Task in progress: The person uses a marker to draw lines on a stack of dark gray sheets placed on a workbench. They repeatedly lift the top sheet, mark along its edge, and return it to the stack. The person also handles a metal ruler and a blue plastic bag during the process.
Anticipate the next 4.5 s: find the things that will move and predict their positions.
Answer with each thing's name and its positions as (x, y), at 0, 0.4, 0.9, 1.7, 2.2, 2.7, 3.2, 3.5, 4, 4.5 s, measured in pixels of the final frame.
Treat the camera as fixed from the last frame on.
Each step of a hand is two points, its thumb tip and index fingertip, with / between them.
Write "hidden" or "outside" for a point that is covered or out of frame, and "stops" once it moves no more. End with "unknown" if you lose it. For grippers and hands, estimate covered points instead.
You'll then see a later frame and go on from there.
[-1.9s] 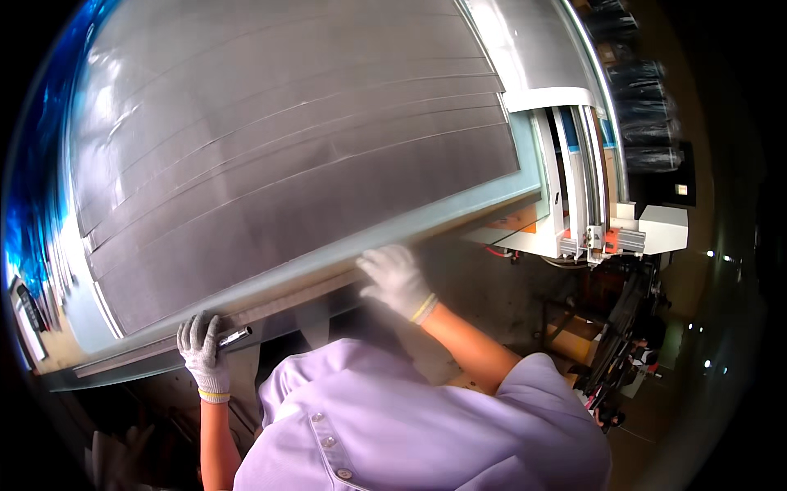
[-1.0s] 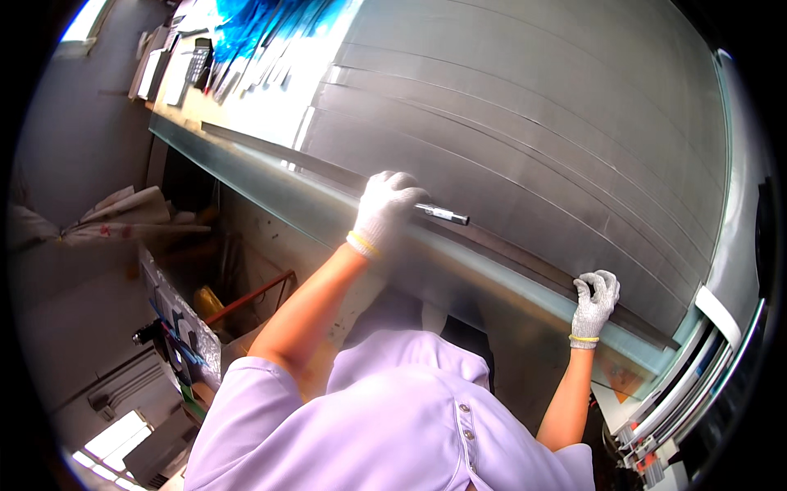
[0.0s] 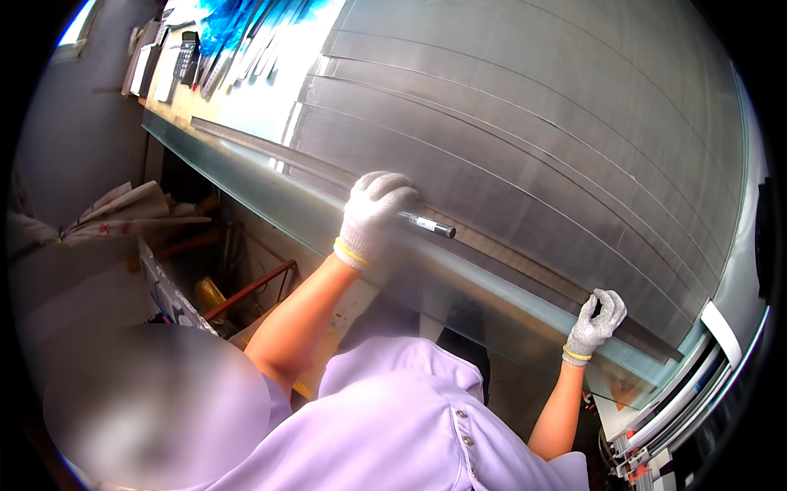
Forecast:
black and silver marker pen: (422, 223) (417, 222) (371, 202) (362, 198) (372, 208) (419, 223) (422, 220) (419, 220) (383, 206) (370, 198)
long metal ruler: (445, 226) (444, 229) (497, 260) (494, 260) (486, 258) (444, 233) (449, 230) (447, 231) (492, 258) (496, 258)
left hand: (406, 203)/(414, 193) (401, 201)/(410, 190) (373, 193)/(387, 181) (359, 192)/(379, 178) (378, 199)/(387, 185) (403, 203)/(410, 194) (404, 203)/(412, 193) (397, 204)/(410, 192) (385, 202)/(396, 189) (368, 195)/(384, 182)

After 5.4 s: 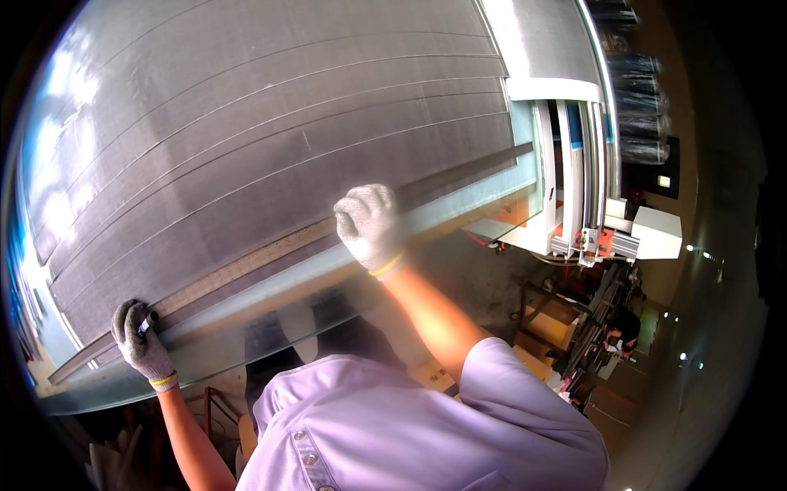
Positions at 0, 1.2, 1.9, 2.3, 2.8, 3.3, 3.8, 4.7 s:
black and silver marker pen: (145, 325) (158, 318) (141, 345) (92, 328) (83, 330) (98, 310) (160, 269) (418, 158)
long metal ruler: (293, 242) (210, 283) (269, 238) stops
left hand: (143, 322)/(137, 306) (149, 314)/(142, 304) (148, 340)/(129, 325) (140, 362)/(134, 362) (143, 362)/(136, 362) (138, 360)/(134, 364) (128, 361)/(127, 361) (120, 365)/(119, 365)
right hand: (340, 214)/(341, 210) (351, 208)/(349, 202) (130, 369)/(124, 361) (90, 335)/(87, 328) (81, 336)/(81, 331) (93, 317)/(96, 315) (146, 275)/(153, 277) (403, 150)/(405, 153)

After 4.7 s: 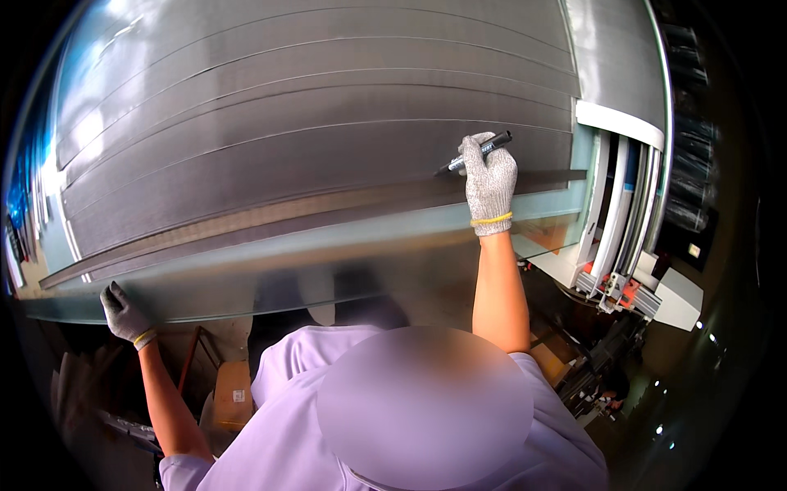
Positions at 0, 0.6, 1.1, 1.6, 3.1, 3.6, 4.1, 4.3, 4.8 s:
black and silver marker pen: (475, 152) (572, 157) (585, 161) (602, 176) (123, 223) (443, 154) (578, 165) (586, 166) (601, 173)
left hand: (114, 285)/(114, 285) (197, 269)/(193, 271) (188, 268)/(184, 270) (196, 266)/(193, 270) (140, 285)/(140, 289) (127, 282)/(128, 283) (148, 274)/(144, 276) (155, 273)/(150, 275) (155, 269)/(147, 272)
right hand: (461, 140)/(463, 144) (568, 146)/(565, 151) (586, 150)/(582, 156) (609, 169)/(602, 170) (120, 238)/(120, 231) (425, 151)/(430, 152) (573, 157)/(571, 159) (583, 158)/(581, 158) (605, 167)/(604, 166)

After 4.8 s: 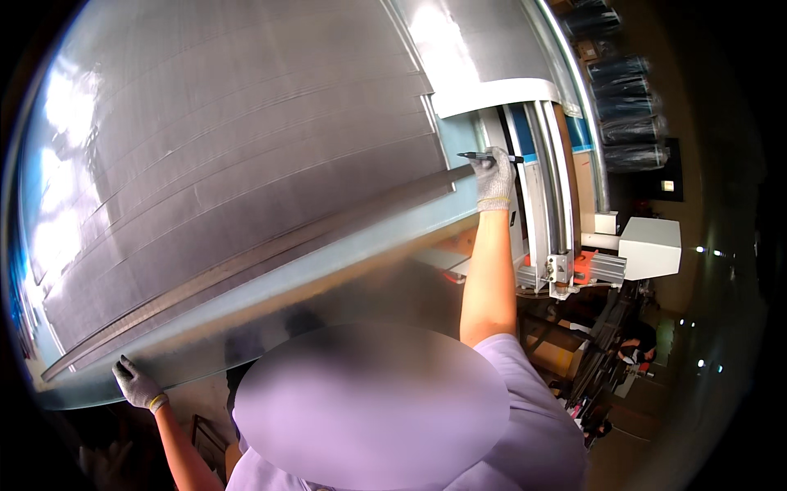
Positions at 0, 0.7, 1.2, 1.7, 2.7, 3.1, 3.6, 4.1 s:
black and silver marker pen: (489, 157) (198, 309) (215, 330) (219, 332) (210, 308) (208, 302) (118, 369) (103, 362)
long metal ruler: (268, 250) (268, 250) (268, 250) (268, 250) (268, 250) (268, 250) (140, 300) (122, 317)
left hand: (122, 357)/(117, 361) (142, 312)/(202, 296) (164, 335)/(212, 320) (191, 343)/(212, 321) (234, 336)/(233, 341) (218, 341)/(218, 347) (115, 371)/(108, 363) (90, 351)/(82, 338)
right hand: (492, 148)/(490, 148) (184, 321)/(188, 309) (198, 345)/(200, 338) (202, 362)/(204, 351) (147, 405)/(140, 391) (158, 392)/(152, 385) (206, 286)/(194, 262) (217, 272)/(212, 261)

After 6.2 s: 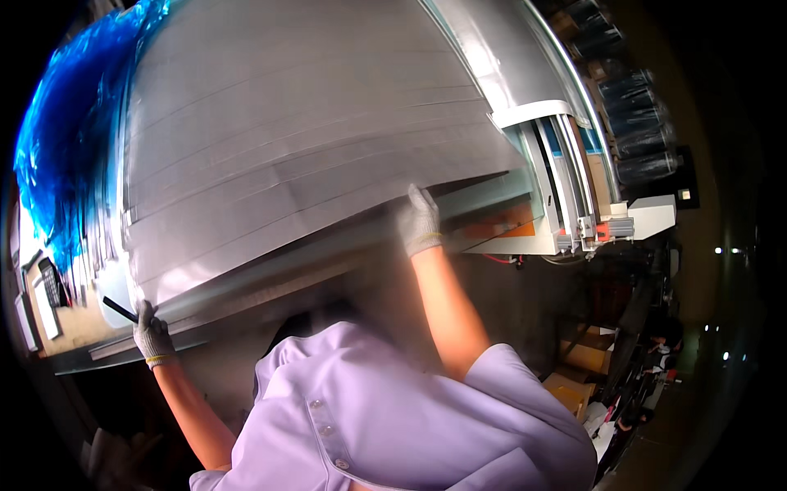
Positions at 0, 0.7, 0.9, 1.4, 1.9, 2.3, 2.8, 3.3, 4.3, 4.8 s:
black and silver marker pen: (125, 313) (137, 261) (133, 250) (129, 262) (249, 317) (242, 289) (237, 289) (236, 291) (216, 303) (216, 304)
long metal ruler: (295, 285) (295, 285) (295, 285) (295, 285) (273, 297) (269, 277) (258, 268) (256, 270) (331, 247) (333, 247)
dark gray sheet: (314, 215) (314, 198) (310, 187) (305, 203) (313, 224) stops
left hand: (138, 295)/(143, 296) (152, 259)/(155, 263) (150, 248)/(152, 252) (146, 264)/(149, 268) (233, 318)/(232, 296) (224, 292)/(228, 275) (222, 281)/(219, 265) (219, 279)/(217, 265) (208, 282)/(208, 275) (207, 282)/(208, 276)
right hand: (412, 192)/(402, 192) (396, 166)/(391, 169) (389, 162)/(392, 165) (384, 223)/(396, 200) (379, 267)/(374, 249) (376, 237)/(376, 232) (379, 220)/(379, 215) (379, 221)/(377, 215) (366, 230)/(369, 224) (367, 233)/(369, 225)

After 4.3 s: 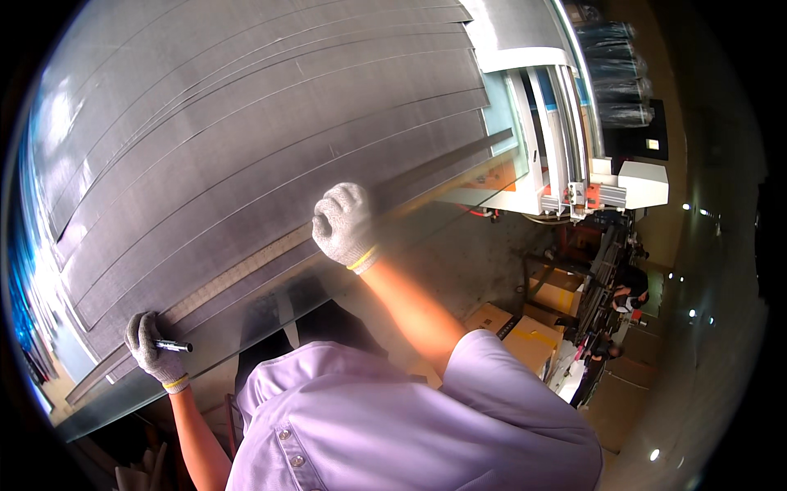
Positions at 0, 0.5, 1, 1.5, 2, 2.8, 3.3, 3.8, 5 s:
long metal ruler: (278, 248) (279, 248) (279, 249) (265, 258) (220, 288) (220, 288) (253, 272) (283, 251) (218, 286)
right hand: (319, 219)/(322, 212) (320, 222)/(322, 214) (319, 223)/(322, 216) (319, 218)/(322, 212) (349, 206)/(345, 200) (350, 204)/(347, 198) (337, 212)/(337, 204) (328, 217)/(331, 210) (347, 204)/(345, 199)

